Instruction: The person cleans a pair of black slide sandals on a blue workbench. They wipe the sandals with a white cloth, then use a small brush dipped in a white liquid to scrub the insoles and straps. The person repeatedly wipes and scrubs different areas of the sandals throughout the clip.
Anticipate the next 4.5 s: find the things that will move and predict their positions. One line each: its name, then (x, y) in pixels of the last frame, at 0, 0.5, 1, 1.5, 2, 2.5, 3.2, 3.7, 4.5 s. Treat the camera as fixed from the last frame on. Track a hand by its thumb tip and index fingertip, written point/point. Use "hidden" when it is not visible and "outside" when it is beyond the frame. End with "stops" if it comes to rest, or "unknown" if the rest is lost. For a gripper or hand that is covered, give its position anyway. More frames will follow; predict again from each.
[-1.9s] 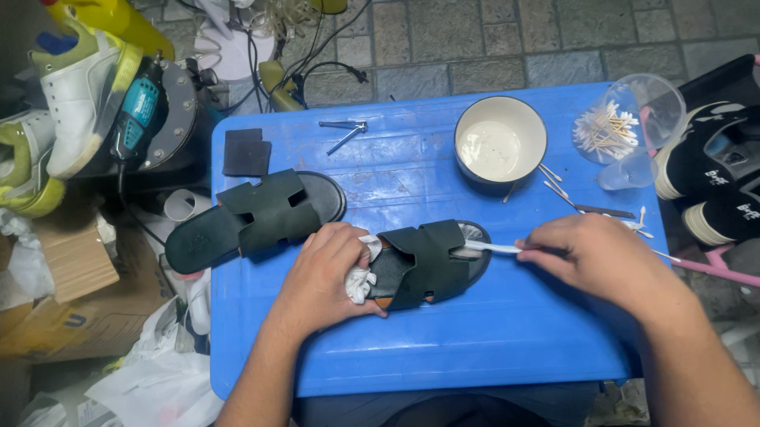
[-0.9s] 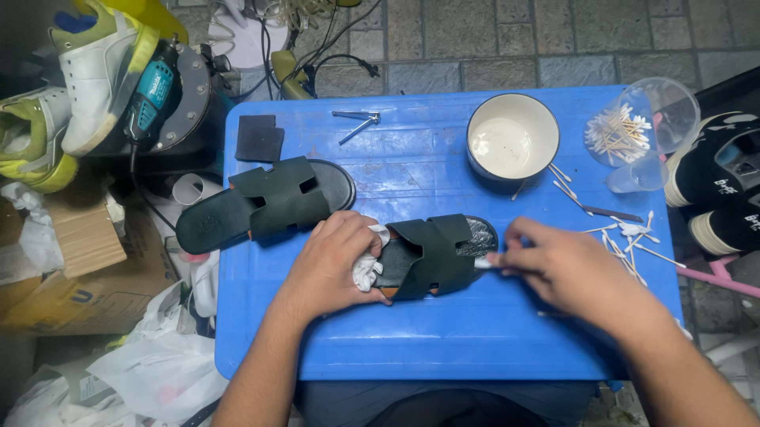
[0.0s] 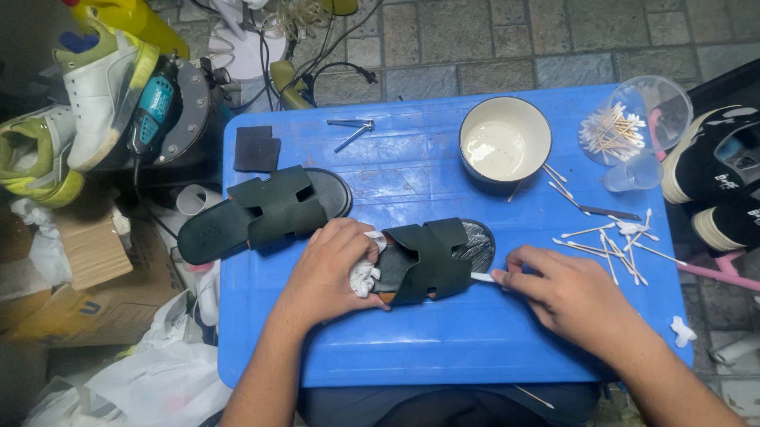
white toothbrush: (494, 278) (486, 235) (476, 261) (492, 267) (529, 248) (536, 274) (520, 252) (525, 267) (481, 245)
right hand: (522, 284)/(509, 275) (504, 248)/(495, 232) (490, 262)/(484, 250) (504, 266)/(502, 260) (541, 249)/(553, 250) (552, 281)/(541, 256) (529, 273)/(523, 254) (537, 288)/(534, 265) (513, 259)/(479, 243)

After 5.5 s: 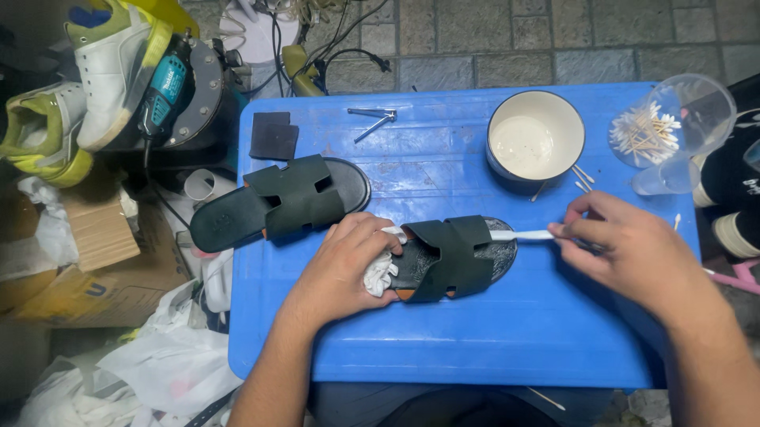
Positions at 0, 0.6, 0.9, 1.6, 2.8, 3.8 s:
black slide sandal: (441, 259) (443, 255) (442, 257) (436, 263) (421, 263) (428, 262)
white toothbrush: (540, 235) (542, 248) (511, 255) (508, 250) (604, 244) (604, 244)
crumpled white cloth: (380, 272) (382, 267) (383, 269) (378, 273) (519, 356) (492, 269)
left hand: (394, 300)/(396, 253) (402, 298)/(398, 250) (399, 298)/(398, 252) (390, 301)/(392, 255) (540, 359)/(516, 340) (400, 296)/(397, 223)
right hand: (551, 251)/(551, 235) (559, 261)/(569, 250) (525, 268)/(527, 254) (515, 261)/(504, 246) (504, 381)/(524, 307) (484, 315)/(463, 259)

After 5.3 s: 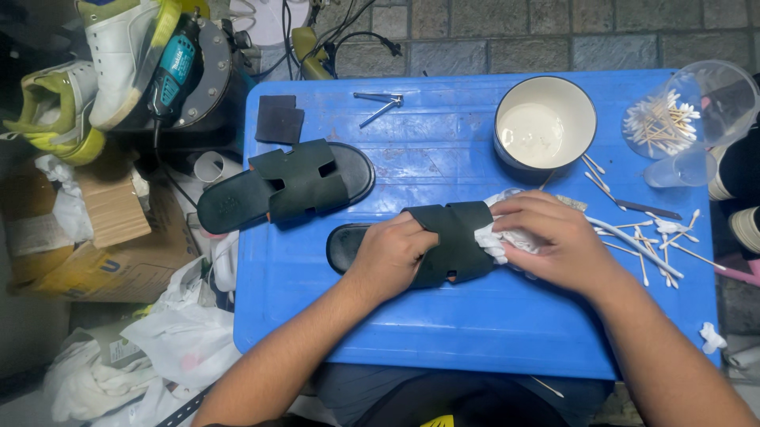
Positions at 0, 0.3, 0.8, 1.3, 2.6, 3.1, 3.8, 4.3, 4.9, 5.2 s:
black slide sandal: (435, 244) (406, 243) (410, 243) (407, 245) (400, 248) (406, 247) (410, 252) (452, 261) (459, 244) (456, 242)
crumpled white cloth: (505, 237) (482, 222) (468, 235) (456, 244) (474, 248) (479, 265) (580, 212) (552, 279) (471, 280) (425, 205)
left hand: (432, 249)/(437, 241) (392, 253)/(402, 240) (407, 253)/(405, 241) (347, 265)/(376, 258) (411, 236)/(377, 178) (401, 229)/(393, 212) (381, 232)/(378, 220) (433, 286)/(393, 224) (417, 268)/(437, 151) (423, 266)/(438, 153)
right hand: (503, 252)/(498, 228) (501, 249)/(497, 227) (474, 272)/(465, 242) (487, 265)/(465, 241) (483, 260)/(472, 233) (481, 301)/(466, 244) (583, 231)/(610, 194) (542, 302)/(580, 292) (455, 354)/(458, 288) (418, 315)/(433, 257)

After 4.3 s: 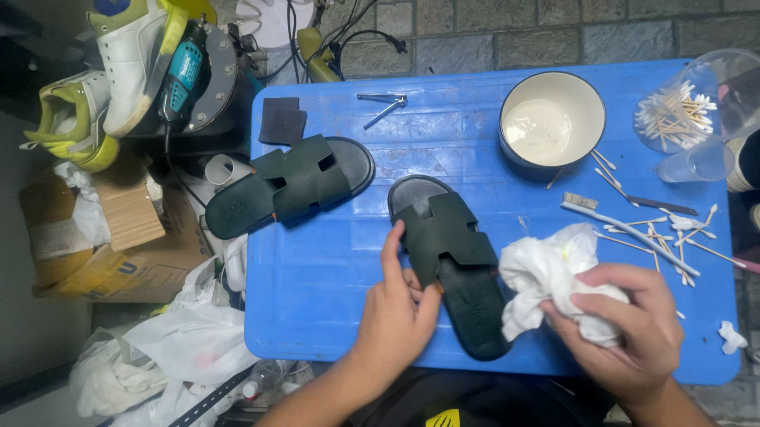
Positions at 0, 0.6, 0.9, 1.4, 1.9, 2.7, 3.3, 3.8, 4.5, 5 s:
black slide sandal: (451, 261) (458, 244) (456, 242) (456, 241) (464, 235) (459, 234) (457, 228) (383, 275) (383, 275) (448, 255)
crumpled white cloth: (553, 279) (472, 280) (425, 206) (489, 278) (406, 203) (490, 250) (556, 251) (285, 385) hidden hidden
large white cloth sheet: (192, 334) (192, 334) (192, 334) (192, 334) (192, 334) (192, 334) (192, 334) (192, 334) (207, 350) (229, 371)
left hand: (433, 286)/(393, 225) (418, 268)/(435, 152) (423, 267)/(436, 153) (420, 268)/(410, 145) (430, 271)/(388, 149) (422, 262)/(402, 154) (429, 249)/(389, 164) (254, 397)/(253, 363) (273, 318)/(270, 329) (223, 350)/(207, 342)
right hand: (544, 302)/(581, 291) (457, 355)/(459, 288) (420, 315)/(434, 257) (501, 340)/(486, 293) (430, 304)/(429, 241) (481, 314)/(471, 264) (559, 269)/(544, 241) (322, 386)/(287, 351) (439, 303)/(435, 284) (496, 245)/(474, 221)

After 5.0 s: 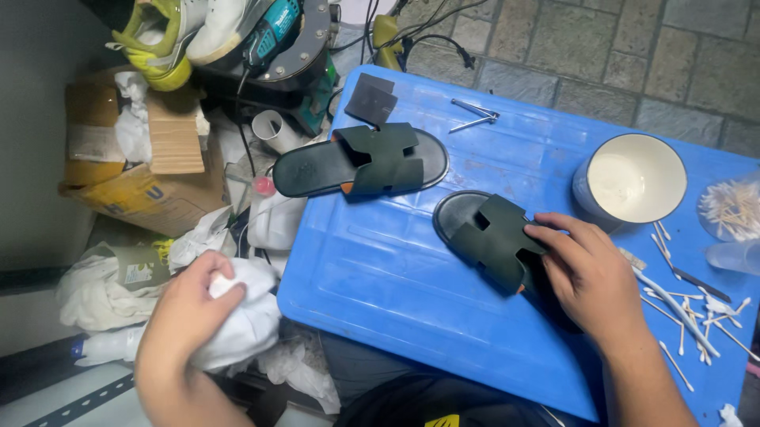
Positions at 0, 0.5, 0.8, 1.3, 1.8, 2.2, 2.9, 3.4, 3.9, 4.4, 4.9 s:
black slide sandal: (508, 251) (526, 278) (538, 266) (513, 256) (531, 252) (516, 255) (501, 238) (501, 233) (505, 235) (513, 244) (519, 245)
white toothbrush: (669, 302) (669, 302) (669, 302) (669, 302) (663, 307) (694, 229) (693, 191) (570, 254) (557, 261) (559, 268) (584, 261)
large white cloth sheet: (237, 314) (373, 245) (325, 266) (372, 264) (414, 295) (386, 302) (380, 287) (378, 283) (376, 283) (384, 291) (404, 288)
left hand: (240, 292)/(225, 280) (464, 237)/(476, 211) (406, 256)/(413, 248) (479, 256)/(474, 228) (539, 295)/(528, 275) (500, 309)/(490, 261) (470, 285)/(465, 241) (470, 286)/(466, 241) (474, 289)/(472, 241) (481, 299)/(481, 251) (503, 258)/(500, 242)
right hand: (543, 257)/(530, 228) (545, 272)/(536, 254) (551, 265)/(560, 241) (633, 304)/(644, 294) (665, 320)/(676, 314) (702, 240)/(711, 241) (691, 206)/(698, 195) (565, 272)/(570, 252) (555, 279)/(559, 263) (557, 288)/(560, 270) (581, 279)/(585, 265)

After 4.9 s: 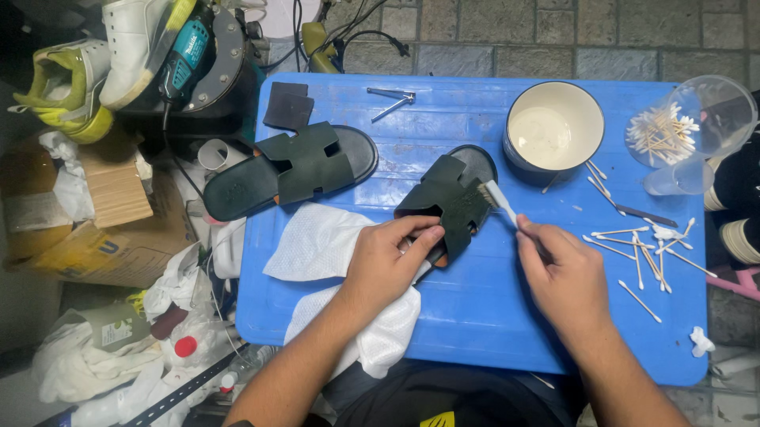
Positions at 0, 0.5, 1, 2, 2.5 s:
white toothbrush: (514, 219) (475, 248) (502, 223) (489, 231) (507, 227)
right hand: (521, 238)/(523, 223) (481, 267)/(481, 251) (510, 241)/(511, 227) (500, 245)/(496, 235) (516, 239)/(511, 226)

